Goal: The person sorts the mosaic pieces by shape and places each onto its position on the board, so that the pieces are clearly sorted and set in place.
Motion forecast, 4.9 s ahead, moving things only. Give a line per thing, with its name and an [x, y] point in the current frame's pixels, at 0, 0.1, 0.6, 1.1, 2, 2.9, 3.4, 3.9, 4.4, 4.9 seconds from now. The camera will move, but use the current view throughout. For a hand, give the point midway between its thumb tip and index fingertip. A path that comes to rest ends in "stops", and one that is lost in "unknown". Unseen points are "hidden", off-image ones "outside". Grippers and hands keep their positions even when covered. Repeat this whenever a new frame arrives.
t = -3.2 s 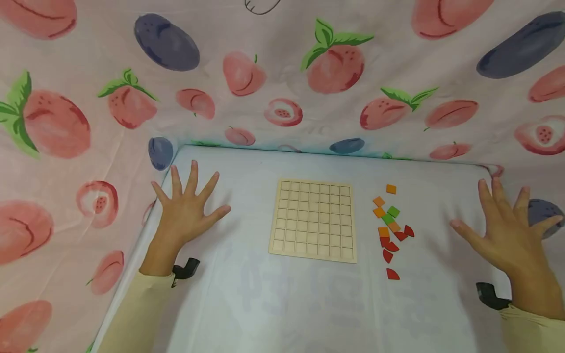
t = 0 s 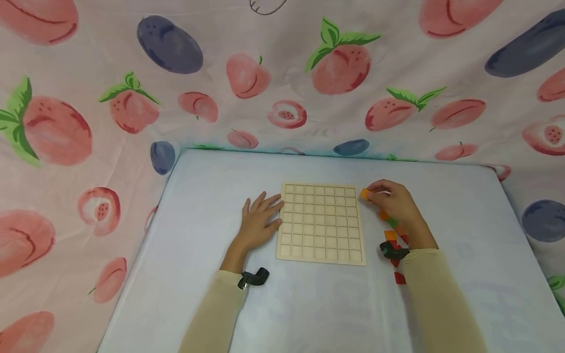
bright orange square tile: [365, 194] [359, 196] [333, 199] [311, 201] [290, 204] stops
right hand: [367, 192] [362, 193] [336, 197] [314, 199] [293, 201] [291, 203] [292, 204] [292, 204] [309, 201] [349, 196]

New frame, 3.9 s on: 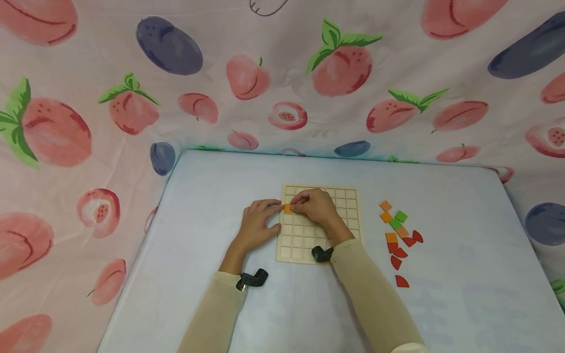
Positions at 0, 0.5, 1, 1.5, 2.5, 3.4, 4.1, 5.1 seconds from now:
pale orange square tile: [386, 206] [386, 206] [386, 206] [386, 206] [384, 206] [362, 204] [333, 204] [305, 207]
right hand: [292, 205] [310, 202] [350, 198] [382, 198] [383, 205] [363, 201] [334, 202] [306, 203]

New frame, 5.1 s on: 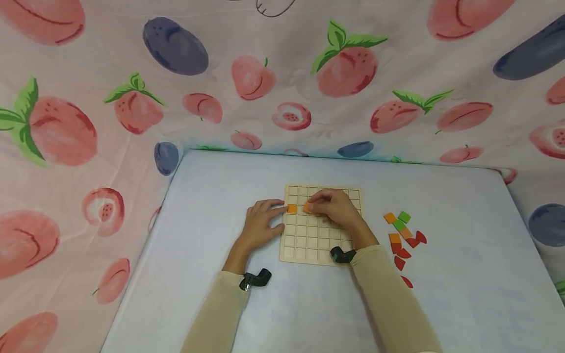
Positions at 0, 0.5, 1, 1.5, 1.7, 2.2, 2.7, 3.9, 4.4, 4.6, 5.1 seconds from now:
right hand: [309, 204] [302, 205] [304, 205] [304, 206] [304, 206] [303, 208] [304, 209] [349, 202] [389, 205] [398, 209] [407, 214]

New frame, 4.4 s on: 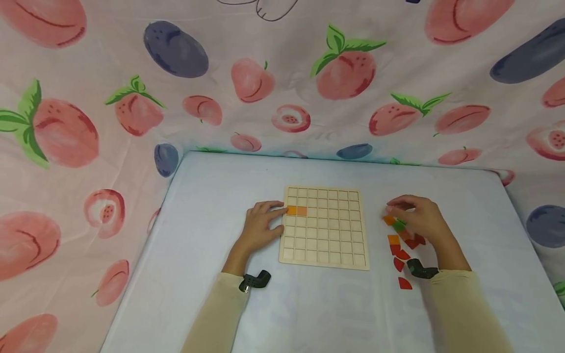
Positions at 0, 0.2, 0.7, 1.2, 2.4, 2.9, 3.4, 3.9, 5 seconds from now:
green square tile: [403, 219] [403, 219] [402, 218] [402, 218] [389, 210] [359, 209] [339, 207] [321, 204] [312, 211]
right hand: [388, 207] [397, 210] [406, 215] [406, 218] [391, 207] [362, 206] [342, 204] [325, 202] [317, 207]

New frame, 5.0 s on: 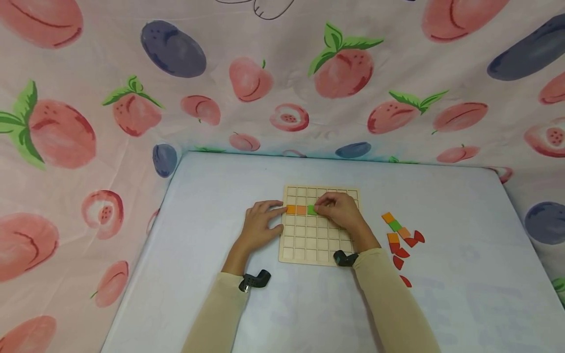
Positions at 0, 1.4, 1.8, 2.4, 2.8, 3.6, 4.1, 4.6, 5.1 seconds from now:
right hand: [316, 207] [316, 211] [316, 211] [336, 206] [365, 207] [408, 226] [405, 231] stops

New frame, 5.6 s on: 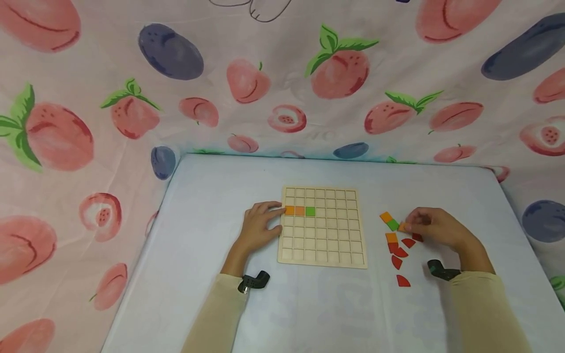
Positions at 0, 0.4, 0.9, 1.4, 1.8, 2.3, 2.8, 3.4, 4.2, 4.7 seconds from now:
pale orange square tile: [403, 227] [397, 218] [378, 213] [357, 210] [342, 210] [328, 210] [320, 209] stops
right hand: [403, 226] [397, 217] [379, 211] [357, 208] [344, 208] [331, 207] [324, 206] stops

